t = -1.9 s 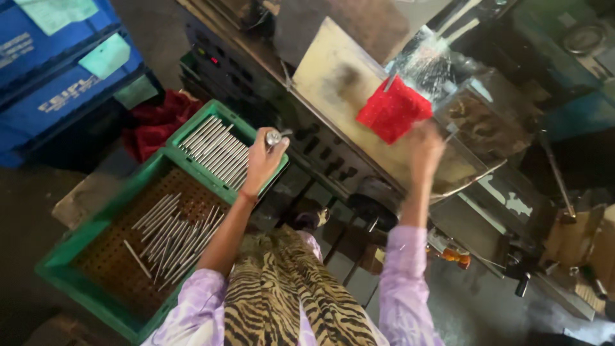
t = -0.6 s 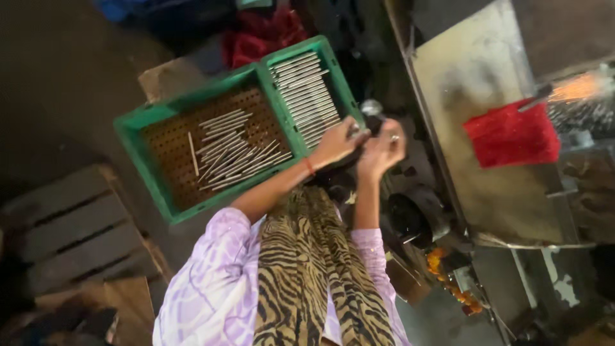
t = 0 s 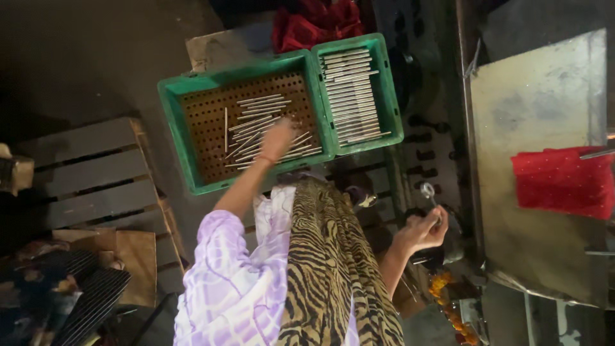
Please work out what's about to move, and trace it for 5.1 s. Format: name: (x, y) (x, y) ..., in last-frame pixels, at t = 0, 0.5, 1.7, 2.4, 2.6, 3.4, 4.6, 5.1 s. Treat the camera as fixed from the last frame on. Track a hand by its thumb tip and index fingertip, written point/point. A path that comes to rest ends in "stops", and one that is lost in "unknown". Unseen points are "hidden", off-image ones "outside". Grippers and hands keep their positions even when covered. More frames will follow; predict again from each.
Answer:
metal lathe dog clamp: (428, 190) (415, 181) (415, 190) (455, 189) (477, 204) outside outside outside
steel rod: hidden hidden hidden (448, 190) (469, 203) outside outside outside
left hand: (294, 136)/(295, 134) (264, 130)/(260, 119) (407, 199)/(420, 187) (456, 204)/(450, 197) (472, 221)/(467, 210) outside outside outside
right hand: (438, 209)/(437, 206) (425, 197)/(425, 194) (428, 195)/(413, 191) (446, 213)/(446, 209) (463, 229)/(459, 222) outside outside outside

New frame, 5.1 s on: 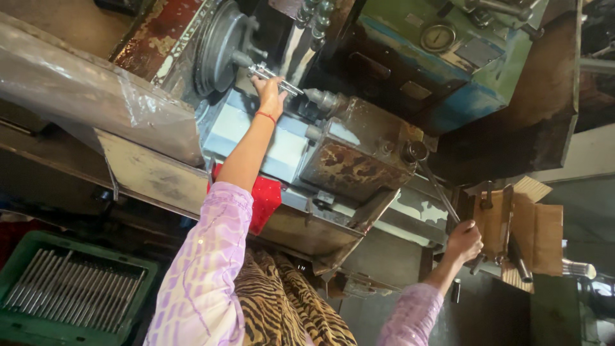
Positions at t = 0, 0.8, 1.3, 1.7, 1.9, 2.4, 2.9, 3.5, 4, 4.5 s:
metal lathe dog clamp: (258, 77) (257, 70) (243, 137) (114, 236) (100, 256) (69, 309) (51, 308) (151, 281) (193, 291) (179, 299)
steel rod: (277, 86) (277, 88) (234, 153) (100, 253) (84, 275) outside (28, 341) (107, 319) stops
left hand: (283, 74)/(261, 63) (275, 57)/(259, 56) (260, 147)/(257, 146) (137, 229)/(120, 237) (120, 241)/(115, 261) (70, 296)/(70, 318) (59, 290)/(71, 301) (128, 313)/(135, 302) outside outside
right hand: (473, 217)/(466, 226) (445, 252)/(464, 257) (353, 289)/(354, 282) (254, 245)/(250, 244) (167, 250)/(160, 260) (111, 275)/(116, 286) (78, 301)/(82, 289) (174, 291)/(180, 282) (209, 302)/(214, 292) (196, 309)/(200, 297)

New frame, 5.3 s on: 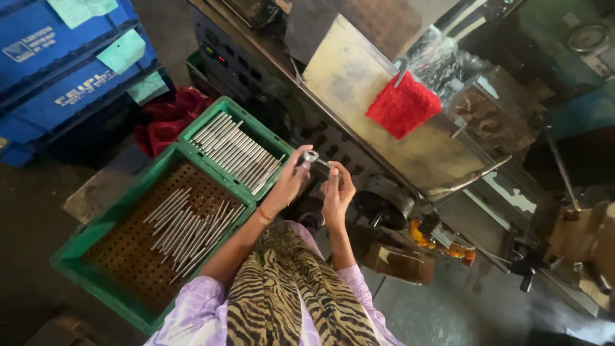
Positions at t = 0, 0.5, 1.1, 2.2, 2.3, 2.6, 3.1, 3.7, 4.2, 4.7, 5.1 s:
metal lathe dog clamp: (310, 157) (311, 178) (317, 174) (326, 176) (326, 180) (292, 168) (269, 148) (395, 105) (433, 51) (423, 45) (420, 46)
steel rod: (304, 168) (306, 174) (309, 181) (320, 185) (319, 188) (277, 201) (268, 177) (376, 118) (437, 76) (429, 71) (430, 68)
metal tailstock lever: (562, 171) (562, 171) (562, 171) (562, 171) (562, 171) (562, 171) (562, 171) (562, 171) (556, 175) (547, 178) (548, 180)
left hand: (308, 168)/(312, 152) (315, 191)/(313, 173) (331, 183)/(325, 173) (342, 185)/(337, 178) (339, 188)/(335, 179) (297, 169)/(298, 167) (277, 147)/(273, 146) (402, 111)/(400, 107) (452, 47)/(440, 43) (439, 44)/(430, 39) (438, 41)/(431, 36)
right hand: (332, 170)/(328, 164) (338, 173)/(330, 188) (339, 190)/(341, 185) (355, 206)/(361, 213) (350, 211)/(359, 217) (322, 230)/(330, 225) (314, 194)/(330, 190) (349, 187)/(354, 186) (578, 182)/(580, 197) (580, 194)/(564, 207) (582, 195)/(566, 210)

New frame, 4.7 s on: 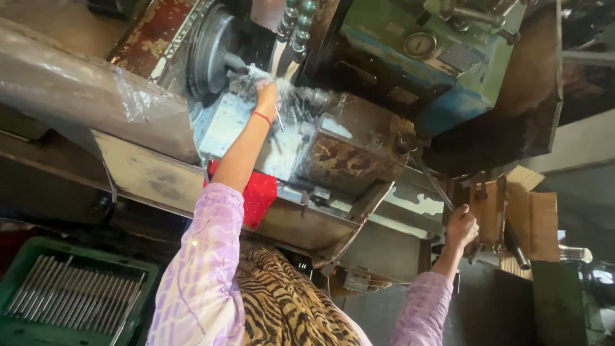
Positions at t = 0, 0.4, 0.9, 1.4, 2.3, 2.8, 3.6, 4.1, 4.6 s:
metal lathe dog clamp: hidden hidden hidden (252, 72) (265, 71) (261, 71) (245, 78) (243, 76) (247, 42)
metal lathe dog clamp: (261, 85) (259, 86) (257, 82) (256, 83) (259, 72) (256, 71) (249, 71) (247, 70) hidden
steel rod: (277, 113) (276, 111) (275, 109) (274, 101) (279, 90) (274, 90) (269, 80) (269, 81) (277, 76)
steel rod: hidden hidden hidden (272, 80) (286, 88) (281, 87) (266, 84) (265, 84) (265, 67)
metal tailstock lever: (435, 186) (437, 188) (437, 188) (434, 191) (437, 185) (435, 183) (435, 189) (437, 194) (441, 198)
left hand: (277, 79)/(268, 74) (275, 76)/(267, 71) (271, 73)/(264, 65) (273, 70)/(267, 60) (285, 70)/(272, 66) (281, 72)/(266, 64) (271, 69)/(249, 60) (270, 64)/(247, 57) (268, 41)/(256, 41)
right hand: (467, 198)/(459, 211) (470, 199)/(462, 212) (470, 201)/(462, 213) (463, 206)/(457, 214) (474, 202)/(465, 210) (474, 203)/(464, 210) (460, 215)/(459, 222) (444, 213)/(456, 224) (401, 267)/(405, 278)

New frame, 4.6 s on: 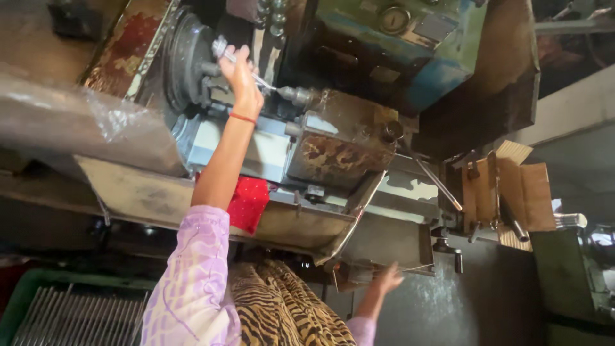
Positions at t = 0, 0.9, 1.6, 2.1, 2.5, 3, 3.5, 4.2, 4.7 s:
metal lathe dog clamp: (221, 48) (117, 262) outside (78, 317) (172, 318) (193, 324) (168, 330) outside hidden
steel rod: (242, 71) (120, 272) outside (117, 336) (132, 330) hidden hidden hidden hidden
dark red rag: hidden outside outside outside outside outside outside outside (28, 341)
left hand: (242, 45)/(231, 46) (135, 252)/(127, 262) (66, 316)/(76, 339) (124, 326)/(124, 326) (133, 334)/(138, 320) (161, 288)/(159, 283) outside outside outside/(36, 343)
right hand: (403, 253)/(408, 263) (247, 250)/(244, 252) (107, 304)/(91, 300) (124, 313)/(124, 300) (201, 320)/(204, 309) (216, 325)/(219, 316) (185, 320)/(188, 311) (89, 327)/(78, 306) outside

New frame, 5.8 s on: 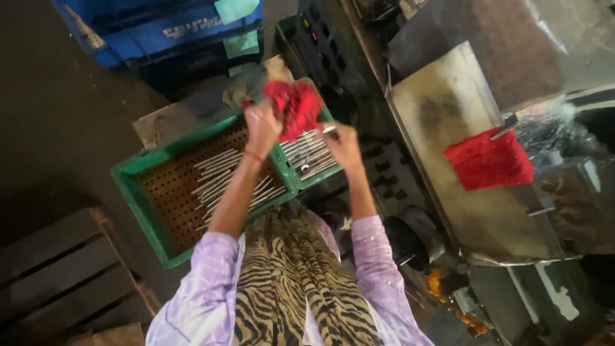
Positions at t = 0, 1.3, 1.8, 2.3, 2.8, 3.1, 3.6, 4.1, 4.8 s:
metal lathe dog clamp: (330, 130) (339, 191) (364, 188) (376, 199) (389, 202) (392, 204) (389, 213) (395, 203) (413, 213)
steel rod: hidden hidden (349, 184) (355, 212) (357, 218) (358, 215) (380, 217) (368, 220) (406, 215)
dark red rag: (291, 108) (253, 98) stops
left hand: (281, 108)/(275, 108) (273, 172)/(270, 171) (352, 187)/(357, 179) (383, 210)/(386, 200) (397, 207)/(393, 207) (400, 209)/(395, 211) (399, 230)/(401, 217) (407, 217)/(402, 215) (429, 230)/(426, 222)
right hand: (317, 131)/(318, 131) (348, 195)/(349, 193) (379, 205)/(380, 199) (386, 223)/(389, 214) (405, 230)/(410, 230) (399, 228)/(406, 229) (411, 229)/(394, 226) (411, 231)/(410, 228) (419, 237)/(422, 235)

